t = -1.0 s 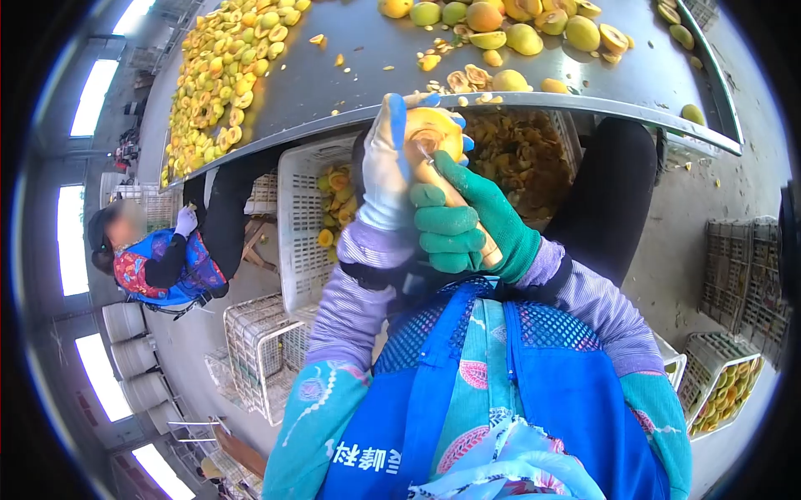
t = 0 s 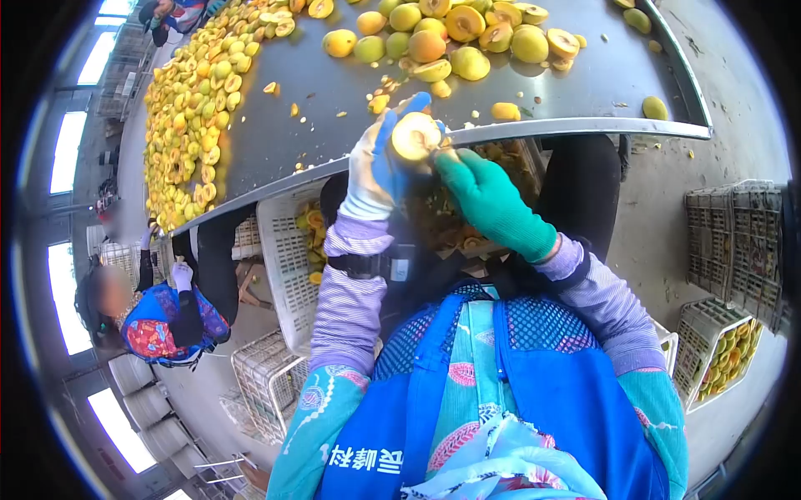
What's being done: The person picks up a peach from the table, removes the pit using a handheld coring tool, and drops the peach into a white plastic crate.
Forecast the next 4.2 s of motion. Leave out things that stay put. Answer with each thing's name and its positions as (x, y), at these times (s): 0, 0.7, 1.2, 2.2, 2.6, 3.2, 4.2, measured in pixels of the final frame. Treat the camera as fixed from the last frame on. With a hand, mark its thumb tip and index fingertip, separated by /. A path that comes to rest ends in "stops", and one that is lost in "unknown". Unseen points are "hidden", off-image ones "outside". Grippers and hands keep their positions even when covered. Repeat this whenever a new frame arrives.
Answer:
wooden-handled coring tool: (443, 151) (437, 172) (463, 220) (468, 230) (452, 216) (486, 179) (437, 146)
yellow peach half: (416, 136) (431, 164) (445, 156) (445, 157) (427, 159) hidden hidden
orange-yellow peach half: (427, 46) (427, 46) (427, 46) (427, 46) (427, 46) hidden (435, 143)
left hand: (393, 112)/(424, 100) (445, 146)/(448, 145) (430, 123)/(454, 138) (455, 137)/(461, 153) (414, 111)/(447, 136) (447, 43)/(415, 29) (413, 102)/(433, 99)
right hand: (448, 158)/(444, 169) (434, 193)/(429, 191) (453, 170)/(440, 214) (445, 177)/(448, 218) (442, 166)/(437, 206) (484, 141)/(469, 173) (440, 163)/(433, 176)

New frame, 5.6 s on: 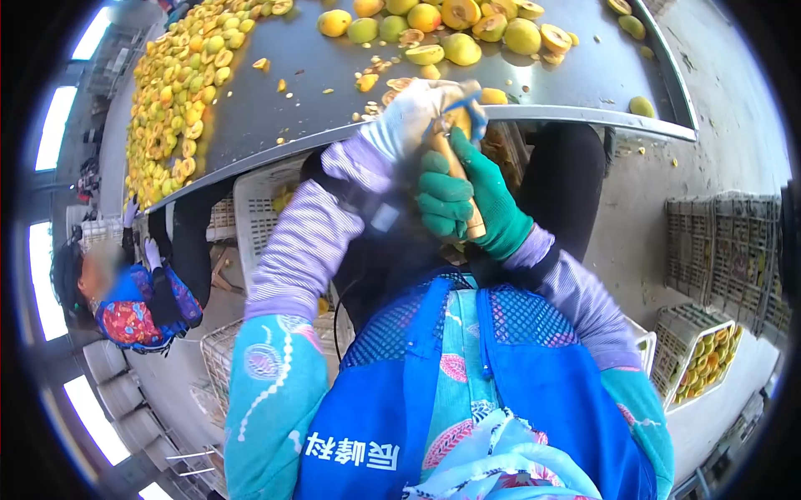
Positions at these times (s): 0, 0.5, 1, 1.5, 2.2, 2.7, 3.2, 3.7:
wooden-handled coring tool: (457, 179) (444, 196) (432, 104) (438, 199) (462, 186) (445, 103) (443, 141) (440, 185)
yellow-green peach half: (424, 54) (424, 54) (416, 99) (438, 113) hidden hidden hidden hidden
round yellow-green peach half: (462, 49) (462, 49) (462, 49) (462, 49) (462, 49) (437, 92) (445, 105) (442, 123)
left hand: (474, 89)/(480, 118) (385, 53)/(367, 56) (407, 79)/(426, 80) (438, 78)/(444, 90) (443, 51)/(420, 43) (419, 63)/(437, 57) (439, 70)/(447, 79) (450, 98)/(458, 103)
right hand: (453, 132)/(447, 168) (443, 160)/(429, 190) (431, 113)/(429, 121) (435, 130)/(412, 166) (464, 149)/(449, 174) (450, 114)/(446, 122) (439, 133)/(421, 155) (445, 135)/(429, 169)

